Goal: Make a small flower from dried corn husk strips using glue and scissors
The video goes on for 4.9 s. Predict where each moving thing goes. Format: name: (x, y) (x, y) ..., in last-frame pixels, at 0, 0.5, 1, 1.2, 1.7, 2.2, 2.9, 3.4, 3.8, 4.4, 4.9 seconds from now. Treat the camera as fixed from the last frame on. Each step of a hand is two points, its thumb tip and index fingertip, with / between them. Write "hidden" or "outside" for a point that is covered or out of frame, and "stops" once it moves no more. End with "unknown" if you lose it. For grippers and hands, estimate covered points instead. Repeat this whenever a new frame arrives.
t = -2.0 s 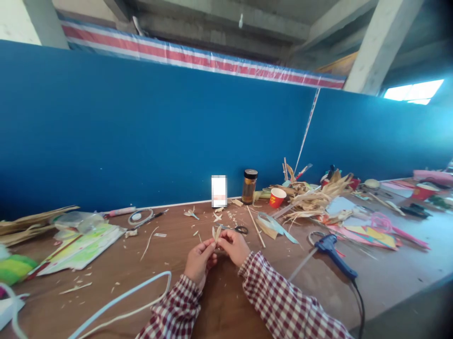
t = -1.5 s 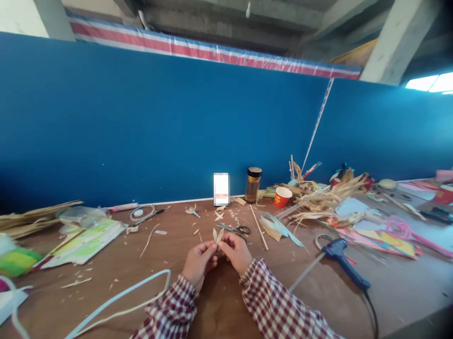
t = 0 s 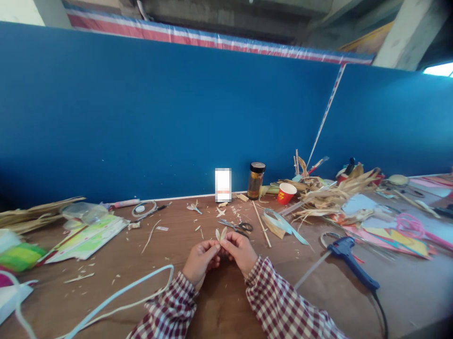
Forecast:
left hand: (222, 245)/(222, 248) (222, 243)/(219, 238) (221, 243)/(220, 245) (218, 240)/(218, 243) (213, 239)/(209, 230) (213, 240)/(213, 236) (220, 247)/(222, 242) (220, 248)/(225, 244) (223, 250)/(227, 245) (223, 250)/(226, 245) (208, 239)/(211, 232)

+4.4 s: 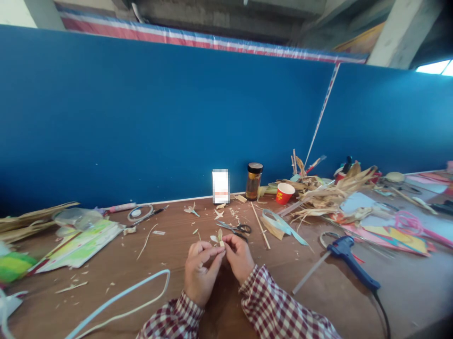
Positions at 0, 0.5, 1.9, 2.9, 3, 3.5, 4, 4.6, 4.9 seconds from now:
small corn husk flower: (219, 239) (216, 243) (212, 249) (216, 239) (214, 239) (211, 241) (210, 243) (210, 240) (211, 238)
left hand: (221, 254)/(224, 248) (205, 243)/(208, 236) (208, 238)/(213, 245) (218, 247)/(220, 248) (218, 248)/(220, 247) (218, 250)/(219, 251) (217, 249)/(216, 252) (218, 249)/(218, 249) (217, 249)/(216, 246)
right hand: (221, 242)/(220, 244) (218, 246)/(216, 248) (214, 253)/(214, 254) (221, 243)/(224, 241) (221, 243)/(224, 241) (220, 243)/(223, 242) stops

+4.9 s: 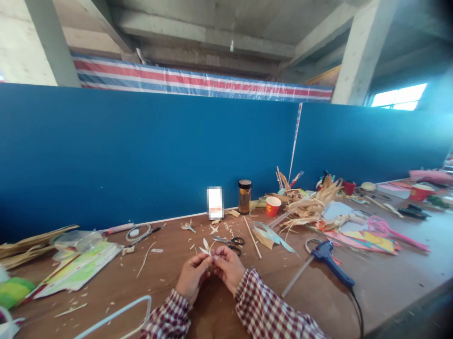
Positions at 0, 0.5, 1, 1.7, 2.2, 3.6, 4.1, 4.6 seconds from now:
small corn husk flower: (207, 250) (207, 248) (207, 249) (208, 248) (205, 252) (209, 270) (206, 263) (205, 259)
left hand: (212, 259)/(212, 257) (213, 258)/(212, 256) (212, 258)/(211, 258) (211, 256)/(210, 256) (211, 257)/(211, 252) (216, 266)/(216, 267) (207, 253)/(209, 256) (205, 252)/(206, 252)
right hand: (214, 256)/(218, 254) (214, 256)/(218, 254) (214, 256)/(218, 254) (214, 256)/(217, 255) (215, 254)/(219, 253) (215, 258)/(208, 258) (228, 244)/(225, 239) (230, 240)/(228, 239)

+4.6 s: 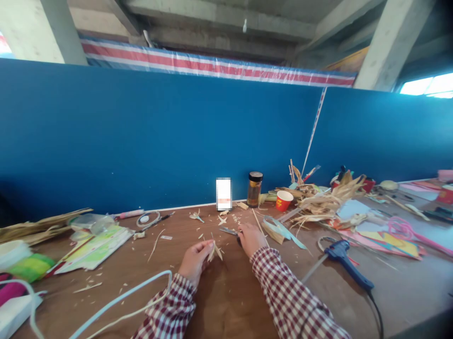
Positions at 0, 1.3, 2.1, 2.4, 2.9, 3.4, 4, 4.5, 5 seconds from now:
small corn husk flower: (215, 250) (205, 244) (204, 244) (204, 243) (204, 244) (203, 244) (203, 244) (211, 248) (211, 249)
black-handled scissors: (235, 234) (225, 253) (221, 250) stops
left hand: (216, 243)/(215, 243) (204, 238)/(201, 236) (202, 237)/(199, 234) (202, 237)/(199, 234) (201, 237)/(198, 234) (201, 237)/(197, 234) (201, 237)/(197, 234) (209, 243)/(205, 236) (209, 243)/(205, 236)
right hand: (239, 233)/(237, 231) (224, 259)/(219, 247) (228, 260)/(219, 252) (227, 262)/(219, 254) (224, 264)/(218, 256) (224, 263)/(217, 257) (224, 263)/(218, 257) (219, 268)/(220, 256) (217, 267)/(224, 264)

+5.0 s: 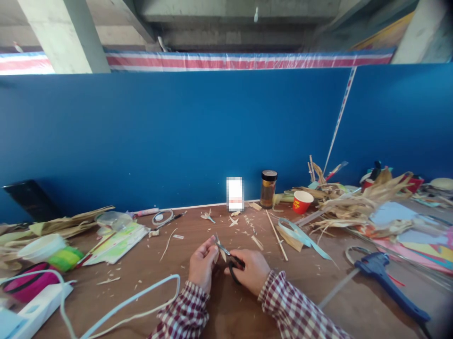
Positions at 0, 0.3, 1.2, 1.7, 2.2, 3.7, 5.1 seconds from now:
small corn husk flower: (221, 251) (221, 252) (224, 252) (224, 253) (219, 249) (221, 250) (234, 262)
black-handled scissors: (229, 258) (228, 258) (230, 257) (231, 257) (249, 244) (245, 245) (248, 240)
left hand: (219, 246)/(215, 237) (220, 246)/(215, 237) (223, 247)/(219, 239) (225, 248)/(221, 239) (218, 244)/(213, 237) (220, 244)/(215, 236) (234, 254)/(231, 241)
right hand: (227, 272)/(234, 269) (227, 269)/(234, 270) (228, 272)/(232, 263) (228, 270)/(232, 264) (251, 254)/(255, 246) (251, 247)/(250, 253) (261, 234)/(256, 225)

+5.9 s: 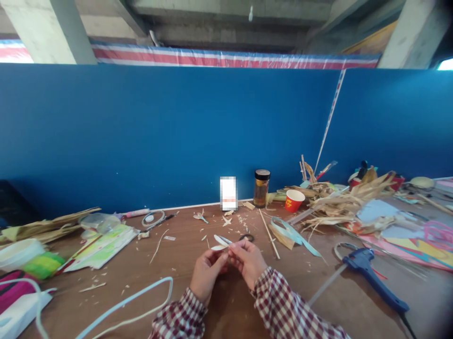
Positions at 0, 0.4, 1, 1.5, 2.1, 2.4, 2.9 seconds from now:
right hand: (231, 244)/(235, 248) (224, 251)/(227, 253) (223, 252)/(224, 255) (231, 251)/(228, 243) (228, 259)/(222, 260) (228, 256)/(223, 255) (230, 251)/(227, 251)

